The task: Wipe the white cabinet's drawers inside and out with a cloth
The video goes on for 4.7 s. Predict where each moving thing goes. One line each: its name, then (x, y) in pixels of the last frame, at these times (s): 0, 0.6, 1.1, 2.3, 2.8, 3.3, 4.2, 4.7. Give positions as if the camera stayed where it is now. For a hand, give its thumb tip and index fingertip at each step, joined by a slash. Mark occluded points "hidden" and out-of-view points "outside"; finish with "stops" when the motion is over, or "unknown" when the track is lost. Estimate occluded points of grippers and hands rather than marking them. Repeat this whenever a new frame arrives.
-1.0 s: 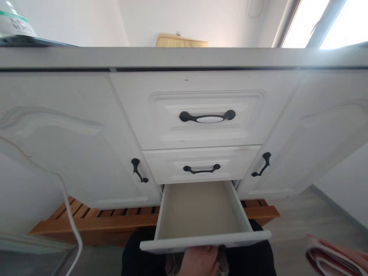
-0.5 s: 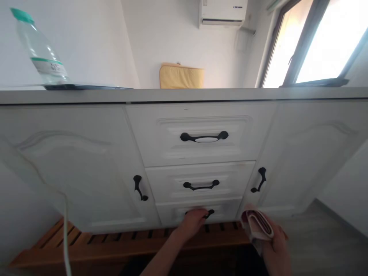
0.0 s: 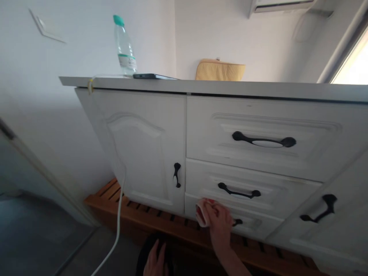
pink and red cloth: (204, 213) (233, 225) (212, 220) (223, 228) (274, 265) outside (233, 274) (232, 269)
right hand: (209, 214)/(205, 205) (241, 226)/(224, 217) (218, 223)/(208, 214) (221, 238)/(212, 231) (278, 260)/(269, 249) outside/(253, 260) outside/(231, 272) outside/(233, 258)

